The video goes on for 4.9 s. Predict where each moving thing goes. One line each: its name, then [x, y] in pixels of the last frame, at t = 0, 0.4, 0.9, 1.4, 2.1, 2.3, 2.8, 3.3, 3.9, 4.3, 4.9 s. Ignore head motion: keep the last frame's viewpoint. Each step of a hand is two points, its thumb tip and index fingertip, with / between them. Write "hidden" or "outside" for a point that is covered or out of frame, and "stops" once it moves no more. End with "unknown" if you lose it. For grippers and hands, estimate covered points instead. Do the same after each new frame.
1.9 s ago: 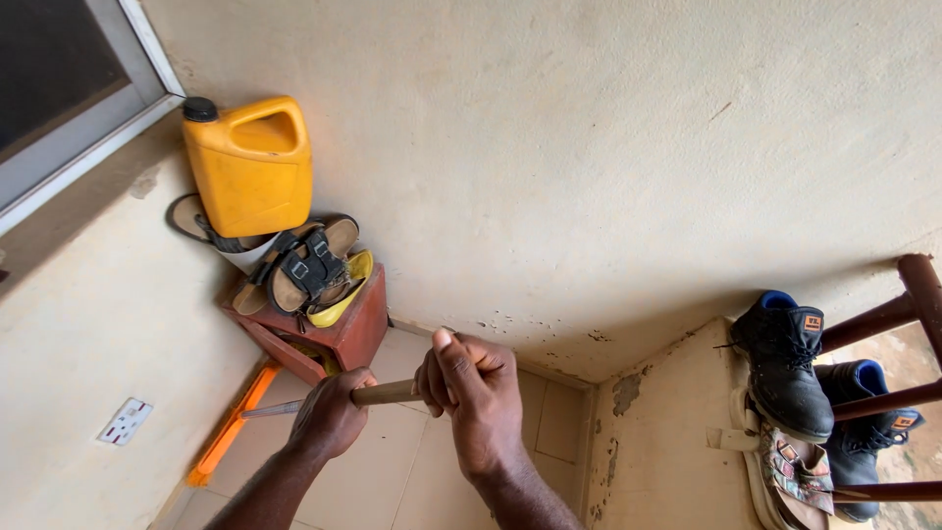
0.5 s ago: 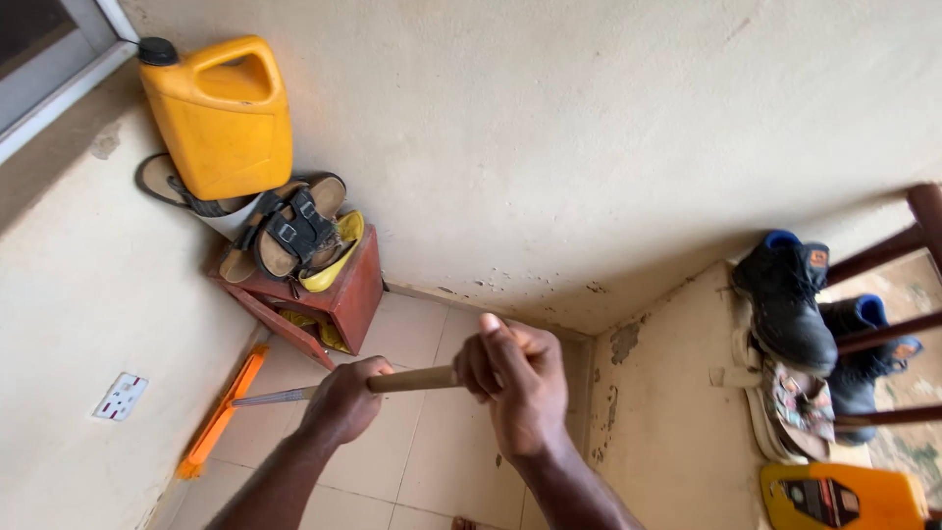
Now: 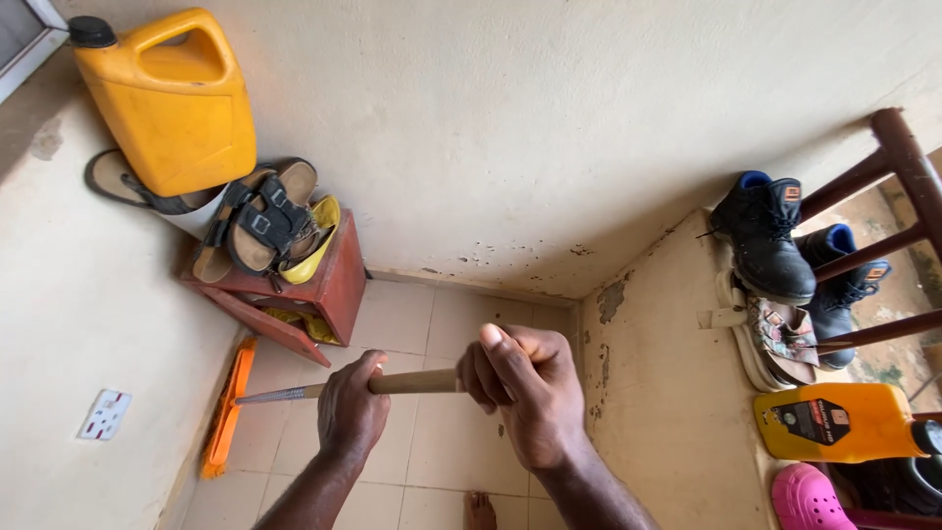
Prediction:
orange broom with wooden handle: [383, 384] [399, 358] [376, 373] [457, 454] outside outside outside outside outside outside outside
left hand: [377, 370]/[380, 358] [392, 356]/[397, 359] [372, 368]/[378, 365] [451, 439]/[453, 442] [457, 495]/[459, 499] outside outside outside outside outside outside
right hand: [494, 325]/[515, 394] [488, 272]/[500, 336] [447, 291]/[472, 360] [588, 430]/[595, 509] outside outside outside outside outside outside outside

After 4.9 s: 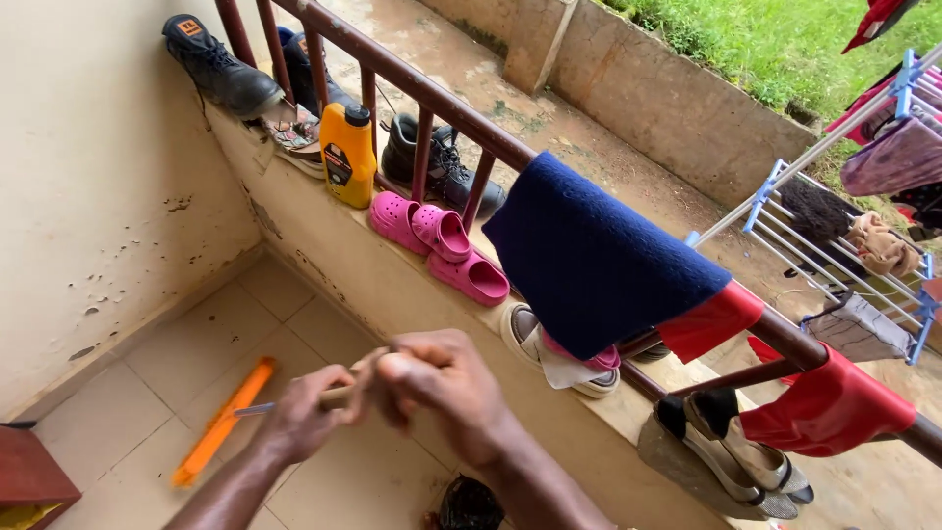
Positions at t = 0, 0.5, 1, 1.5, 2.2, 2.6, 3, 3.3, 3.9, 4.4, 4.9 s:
orange broom with wooden handle: [331, 397] [253, 483] [353, 449] [388, 446] [553, 480] outside outside outside outside outside outside
left hand: [353, 405]/[355, 386] [274, 470]/[269, 478] [374, 431]/[358, 448] [379, 437]/[371, 437] [509, 450]/[491, 459] [506, 492]/[482, 505] outside outside outside outside outside
right hand: [395, 359]/[415, 407] [253, 486]/outside [409, 427]/[445, 491] [439, 457]/[458, 505] [707, 518]/outside outside outside outside outside outside outside

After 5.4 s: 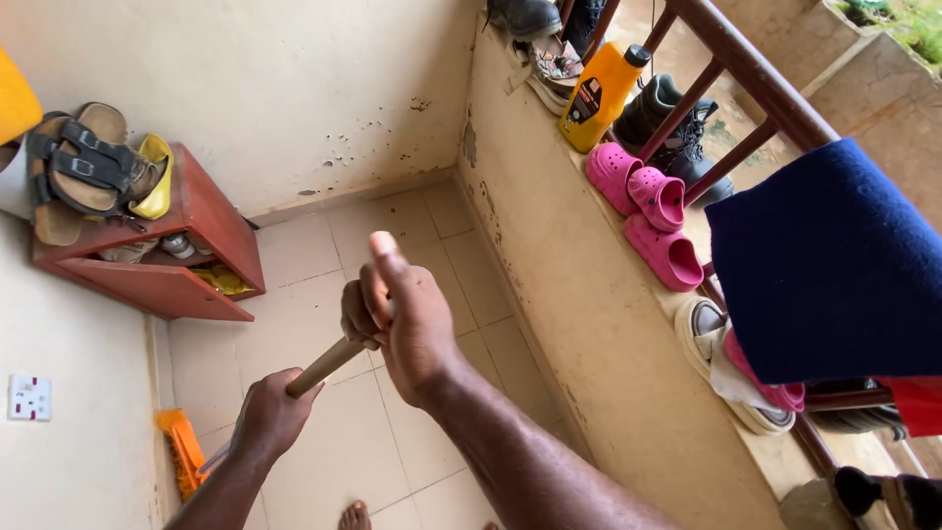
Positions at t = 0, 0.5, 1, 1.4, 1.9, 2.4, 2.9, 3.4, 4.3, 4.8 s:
orange broom with wooden handle: [302, 384] [309, 358] [448, 326] [421, 327] [544, 338] [518, 315] [623, 326] [525, 303] [573, 313] [704, 376]
left hand: [322, 376]/[308, 394] [322, 372]/[315, 386] [447, 343]/[425, 359] [407, 335]/[392, 348] [506, 345]/[489, 352] [497, 321]/[473, 334] [603, 335]/[571, 349] [501, 312]/[482, 317] [534, 313]/[515, 321] [643, 380]/[631, 382]
right hand: [392, 237]/[399, 312] [367, 215]/[397, 277] [631, 206]/[631, 269] [561, 242]/[568, 305] [753, 257]/[759, 328] [662, 224]/[655, 291] [855, 231]/[814, 299] [662, 232]/[649, 302] [736, 252]/[725, 318] outside/[938, 441]

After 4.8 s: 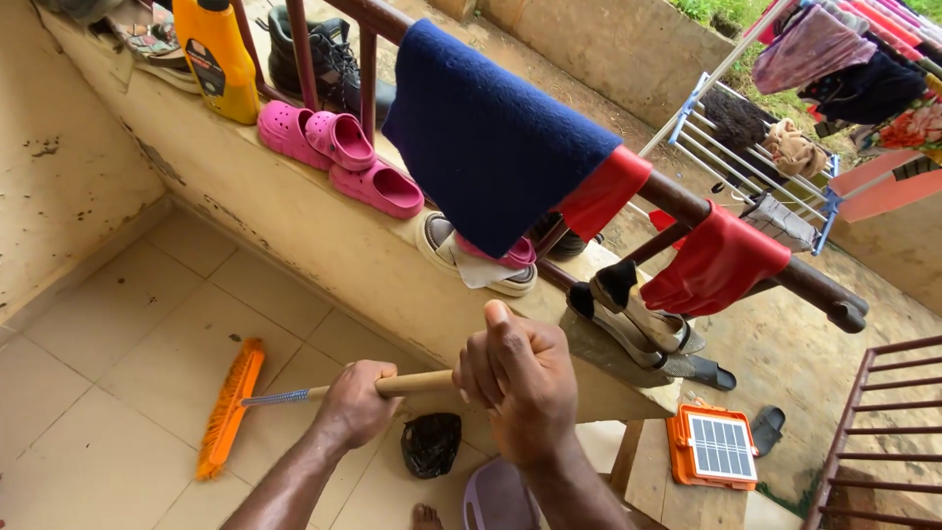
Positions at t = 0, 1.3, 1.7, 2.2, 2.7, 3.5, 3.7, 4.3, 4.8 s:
orange broom with wooden handle: [390, 386] [392, 335] [495, 369] [408, 357] [424, 386] [407, 383] [483, 390] [428, 372] [488, 377]
left hand: [393, 390]/[381, 400] [376, 339]/[367, 342] [469, 366]/[455, 372] [391, 350]/[377, 361] [399, 381]/[387, 387] [384, 373]/[377, 372] [452, 375]/[432, 393] [400, 362]/[383, 374] [461, 375]/[448, 385]
right hand: [506, 307]/[514, 382] [499, 272]/[493, 346] [633, 319]/[626, 389] [538, 279]/[535, 364] [525, 320]/[534, 391] [519, 313]/[540, 390] [611, 302]/[622, 376] [540, 303]/[557, 376] [591, 286]/[608, 354]

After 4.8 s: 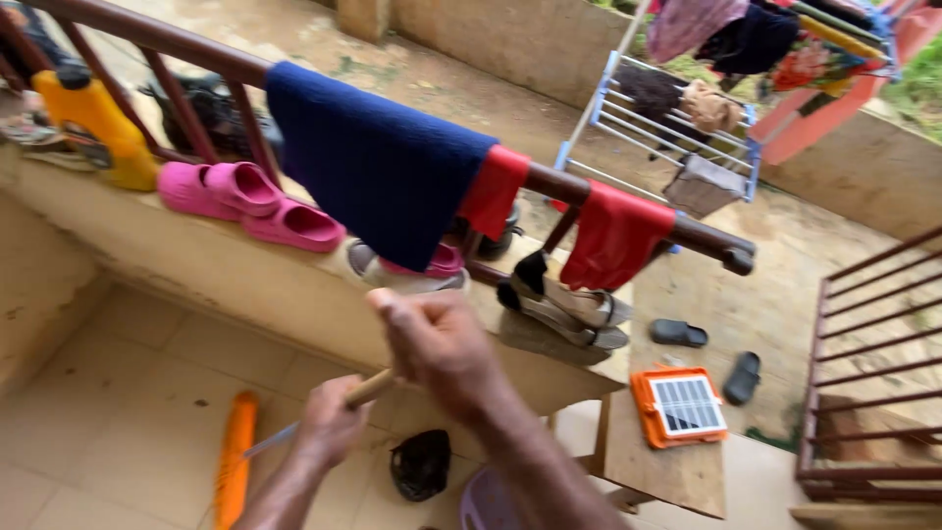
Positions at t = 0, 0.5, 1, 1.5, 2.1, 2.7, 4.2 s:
orange broom with wooden handle: [361, 393] [216, 430] [263, 427] [126, 519] outside outside outside
left hand: [370, 392]/[359, 405] [243, 424]/[237, 439] [308, 412]/[297, 432] [202, 478]/[191, 500] [159, 485]/[140, 524] outside outside
right hand: [385, 293]/[413, 354] [236, 323]/[272, 388] [245, 317]/[289, 382] [74, 394]/[150, 470] outside outside outside

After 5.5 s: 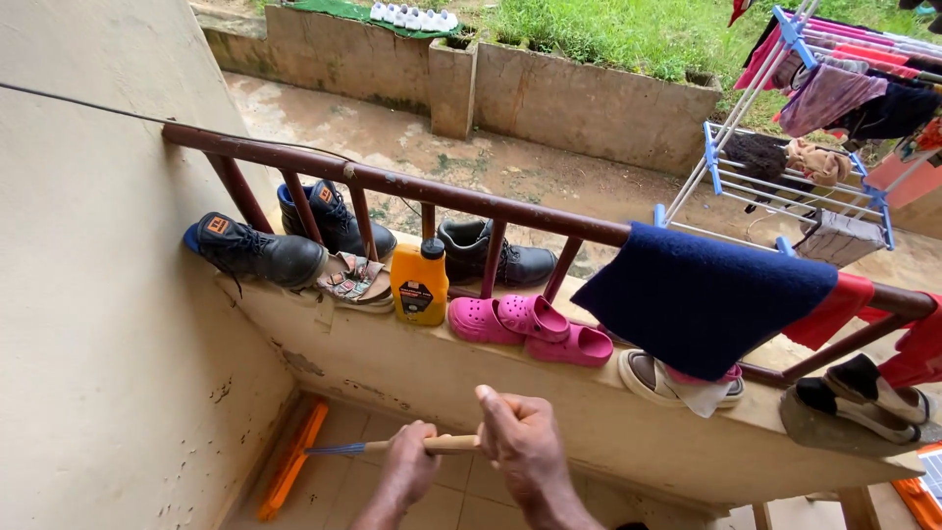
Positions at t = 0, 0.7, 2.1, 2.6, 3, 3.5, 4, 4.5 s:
orange broom with wooden handle: [436, 445] [466, 425] [556, 472] [518, 460] [661, 523] outside outside outside
left hand: [448, 436]/[430, 451] [467, 425]/[457, 432] [556, 464]/[534, 473] [517, 452]/[496, 460] [645, 505]/[617, 512] outside outside outside
right hand: [486, 386]/[495, 441] [507, 366]/[526, 420] [649, 413]/[676, 490] [584, 400]/[603, 479] [819, 463]/outside outside outside outside

